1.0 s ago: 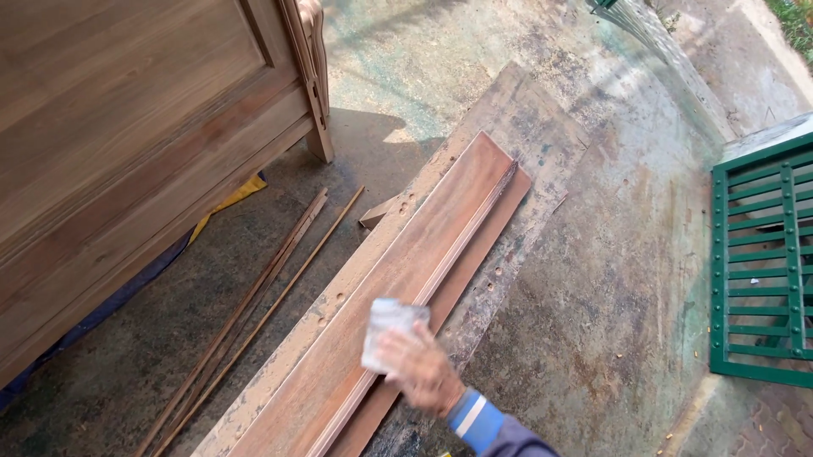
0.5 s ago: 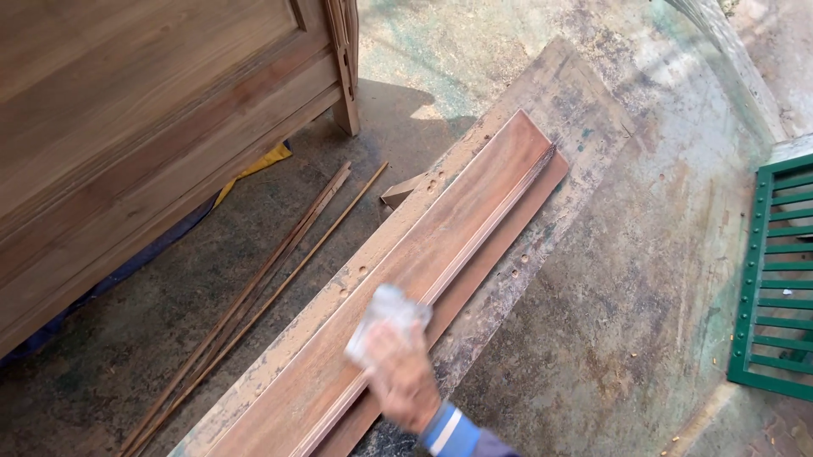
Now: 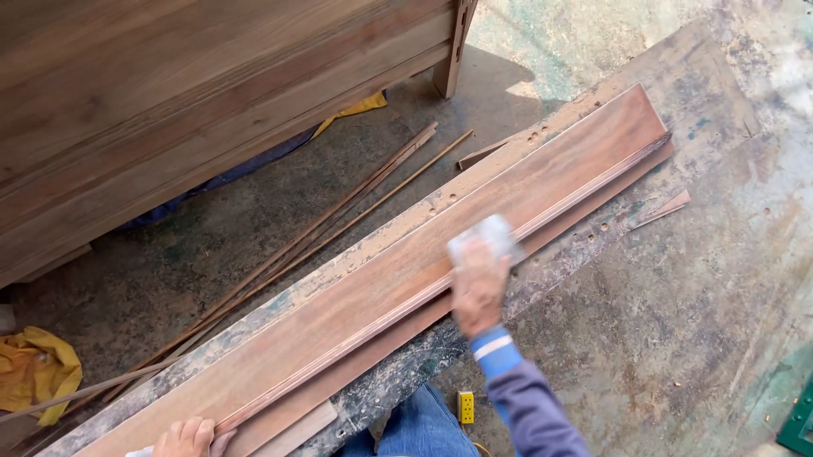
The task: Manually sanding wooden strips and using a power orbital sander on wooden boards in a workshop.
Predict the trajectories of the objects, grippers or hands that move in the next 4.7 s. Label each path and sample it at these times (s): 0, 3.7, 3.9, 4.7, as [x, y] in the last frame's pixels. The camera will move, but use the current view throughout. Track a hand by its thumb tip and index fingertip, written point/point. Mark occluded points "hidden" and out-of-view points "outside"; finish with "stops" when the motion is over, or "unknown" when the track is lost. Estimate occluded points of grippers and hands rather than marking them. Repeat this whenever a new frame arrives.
folded grey sandpaper sheet: [485, 246] [481, 233] [395, 302] [444, 323]
long grooved wooden strip: [349, 343] hidden hidden [326, 367]
small rolled grey sandpaper: [140, 453] hidden hidden [168, 422]
right hand: [459, 264]/[454, 240] [460, 253]/[462, 232] [391, 327]/[386, 302] [431, 355]/[420, 335]

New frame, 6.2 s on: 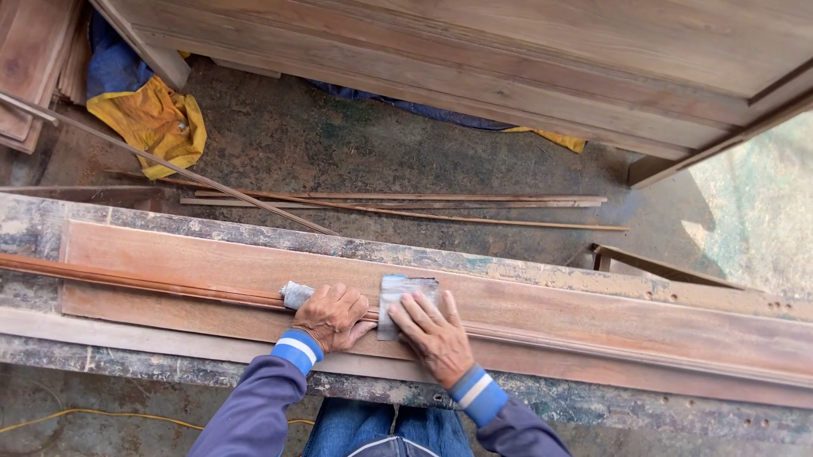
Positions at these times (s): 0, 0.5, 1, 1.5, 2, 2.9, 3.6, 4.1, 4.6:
folded grey sandpaper sheet: [408, 306] [418, 306] [433, 305] [477, 327] [622, 371] [464, 308] [406, 265] [450, 258] [483, 261]
long grooved wooden strip: [432, 322] [437, 320] [432, 314] [430, 329] [421, 346] [379, 305] [314, 268] [362, 271] [402, 274]
small rolled grey sandpaper: [297, 296] [297, 290] [289, 290] [294, 290] [277, 311] [71, 259] [32, 247] hidden hidden
left hand: [373, 325]/[361, 307] [374, 319]/[359, 299] [367, 318]/[352, 301] [365, 325]/[352, 305] [352, 345]/[339, 324] [175, 280]/[157, 259] [142, 266]/[124, 250] unknown
right hand: [410, 334]/[405, 302] [424, 335]/[411, 307] [429, 340]/[429, 307] [462, 354]/[471, 325] [582, 380]/[594, 362] [449, 334]/[449, 305] [384, 292]/[386, 258] [422, 266]/[435, 248] [448, 274]/[460, 253]

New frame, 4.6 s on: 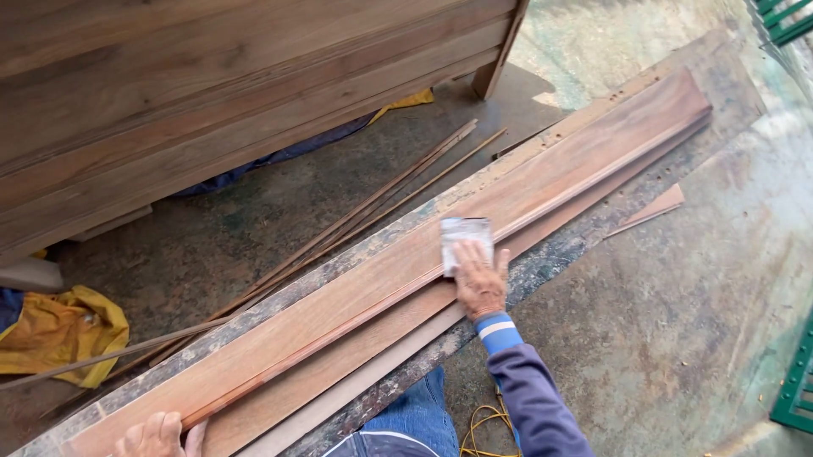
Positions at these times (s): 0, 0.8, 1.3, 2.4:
folded grey sandpaper sheet: [466, 245] [361, 315] [395, 301] [403, 298]
long grooved wooden strip: [400, 294] [359, 333] [372, 329] [374, 326]
small rolled grey sandpaper: hidden outside [112, 456] [123, 446]
left hand: [203, 429]/[174, 426] [208, 420]/[180, 406] [216, 416]/[190, 403] [224, 409]/[199, 397]
right hand: [446, 270]/[446, 249] [360, 340]/[358, 315] [388, 323]/[386, 304] [395, 323]/[396, 300]

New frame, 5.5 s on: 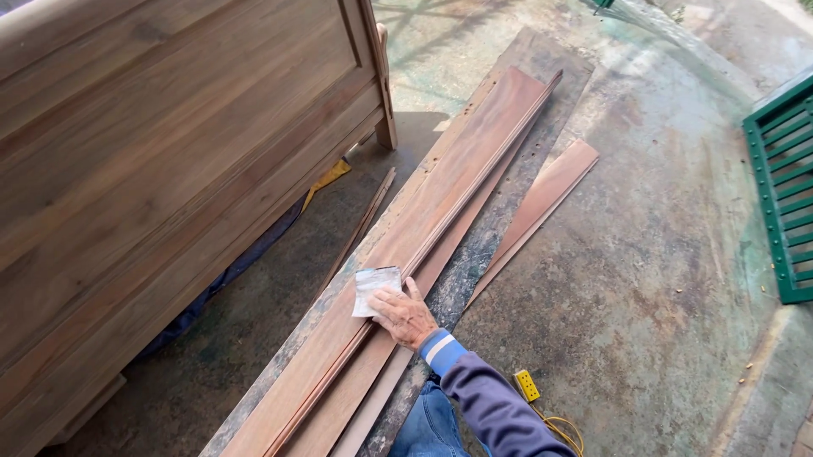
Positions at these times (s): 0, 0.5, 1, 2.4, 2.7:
folded grey sandpaper sheet: [377, 291] [351, 335] [392, 303] [395, 279] [401, 262]
long grooved wooden strip: hidden hidden [381, 339] [380, 321] [374, 319]
right hand: [374, 319]/[367, 300] [350, 364]/[341, 343] [391, 322]/[389, 312] [384, 297]/[381, 280] [390, 287]/[387, 270]

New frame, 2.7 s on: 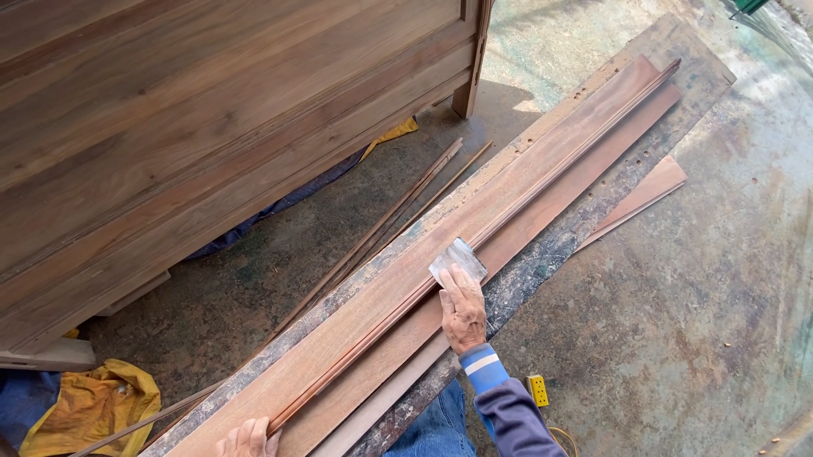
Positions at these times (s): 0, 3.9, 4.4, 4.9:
folded grey sandpaper sheet: [457, 267] [447, 297] [451, 307] [419, 326]
long grooved wooden strip: [406, 306] hidden hidden [412, 333]
right hand: [438, 291]/[439, 271] [444, 311]/[440, 296] [451, 324]/[443, 310] [420, 346]/[411, 331]

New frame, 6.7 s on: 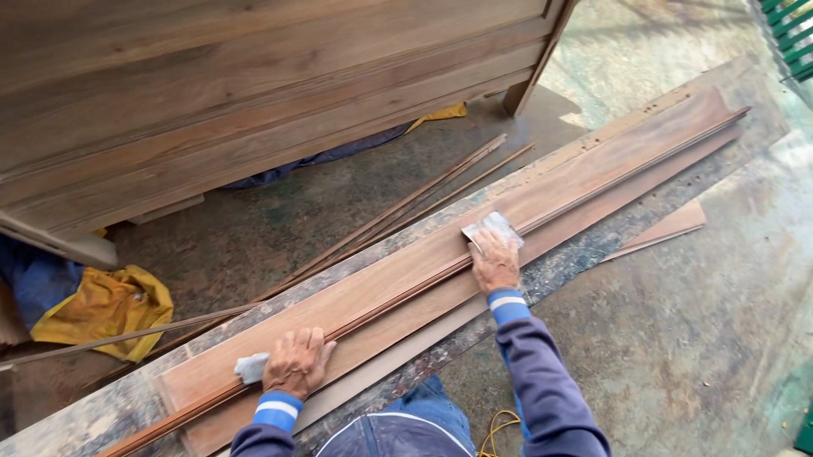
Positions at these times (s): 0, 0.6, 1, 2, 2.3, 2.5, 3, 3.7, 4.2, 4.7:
folded grey sandpaper sheet: [492, 236] [533, 217] [550, 203] [524, 219] [402, 283] [456, 270] [441, 291] [417, 298] [423, 294] [452, 284]
long grooved wooden strip: [445, 272] [465, 257] [467, 251] [463, 256] [457, 261] [458, 270] [447, 294] [438, 299] [439, 294] [438, 286]
small rolled grey sandpaper: [252, 368] [254, 356] [263, 347] [266, 339] [267, 341] [261, 343] [257, 316] [248, 311] [245, 312] [241, 314]
left hand: [335, 345]/[318, 334] [333, 339]/[319, 323] [335, 338]/[325, 314] [339, 329]/[328, 309] [341, 328]/[330, 309] [337, 330]/[326, 310] [337, 323]/[327, 300] [331, 323]/[322, 299] [328, 321]/[319, 297] [324, 320]/[314, 297]
right hand: [463, 247]/[463, 237] [500, 229]/[494, 214] [523, 213]/[522, 200] [495, 237]/[491, 220] [411, 307]/[397, 284] [462, 292]/[440, 277] [464, 307]/[425, 306] [442, 312]/[406, 310] [452, 307]/[410, 308] [478, 301]/[438, 301]

